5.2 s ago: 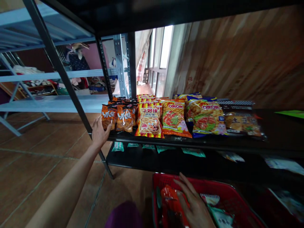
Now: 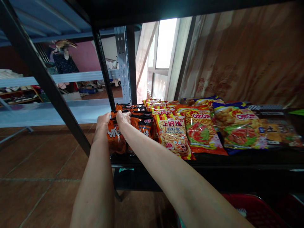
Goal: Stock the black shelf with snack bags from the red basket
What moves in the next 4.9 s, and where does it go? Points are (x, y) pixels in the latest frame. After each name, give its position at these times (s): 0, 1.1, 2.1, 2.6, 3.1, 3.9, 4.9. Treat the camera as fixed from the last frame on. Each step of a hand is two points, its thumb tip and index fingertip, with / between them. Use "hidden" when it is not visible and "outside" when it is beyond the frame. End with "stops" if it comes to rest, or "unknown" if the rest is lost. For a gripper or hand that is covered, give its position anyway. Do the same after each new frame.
right hand: (122, 112)/(126, 114) (122, 114)/(124, 113) (114, 116)/(114, 105) (119, 127)/(114, 125) (119, 117)/(115, 117) (114, 115)/(110, 115) (143, 151)/(151, 130)

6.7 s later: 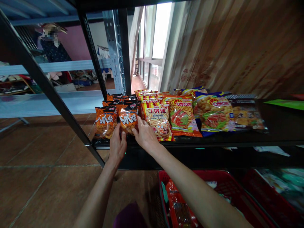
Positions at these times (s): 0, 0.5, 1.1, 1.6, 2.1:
left hand: (123, 131)/(121, 123) (126, 122)/(123, 117) (125, 118)/(122, 114) stops
right hand: (135, 128)/(137, 116) (132, 128)/(137, 118) (131, 115)/(137, 111) (130, 113)/(134, 108) unknown

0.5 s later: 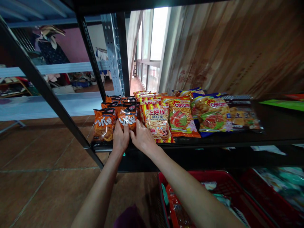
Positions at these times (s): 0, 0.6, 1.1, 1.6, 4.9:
left hand: (125, 124)/(122, 118) (124, 119)/(121, 116) (126, 120)/(122, 117) (124, 120)/(120, 117) (105, 133)/(96, 124)
right hand: (131, 130)/(135, 120) (129, 117)/(136, 112) (128, 114)/(133, 110) unknown

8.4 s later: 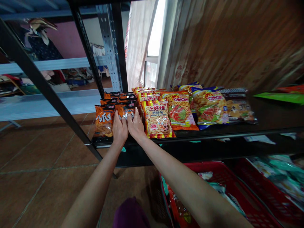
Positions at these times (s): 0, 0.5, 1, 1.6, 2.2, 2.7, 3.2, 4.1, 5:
left hand: (123, 117)/(119, 111) (123, 117)/(116, 111) (136, 140)/(135, 126) (114, 155)/(117, 144) (156, 139)/(149, 125) (155, 130)/(150, 118) (155, 132)/(145, 119) (153, 131)/(147, 118) (152, 133)/(148, 119)
right hand: (130, 114)/(135, 107) (131, 115)/(138, 107) (140, 128)/(141, 114) (140, 149)/(134, 137) (168, 132)/(170, 121) (165, 129)/(168, 117) (160, 133)/(162, 120) (164, 114)/(163, 109) (165, 118)/(161, 109)

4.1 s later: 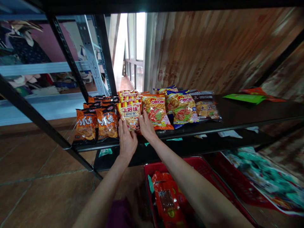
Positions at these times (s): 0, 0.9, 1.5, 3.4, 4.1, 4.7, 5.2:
left hand: (131, 131)/(125, 120) (130, 134)/(126, 121) (130, 132)/(128, 122) (156, 115)/(145, 110) (157, 115)/(148, 110) stops
right hand: (141, 115)/(142, 111) (142, 119)/(140, 111) (141, 126)/(138, 116) (162, 110)/(161, 109) (162, 110)/(159, 111) stops

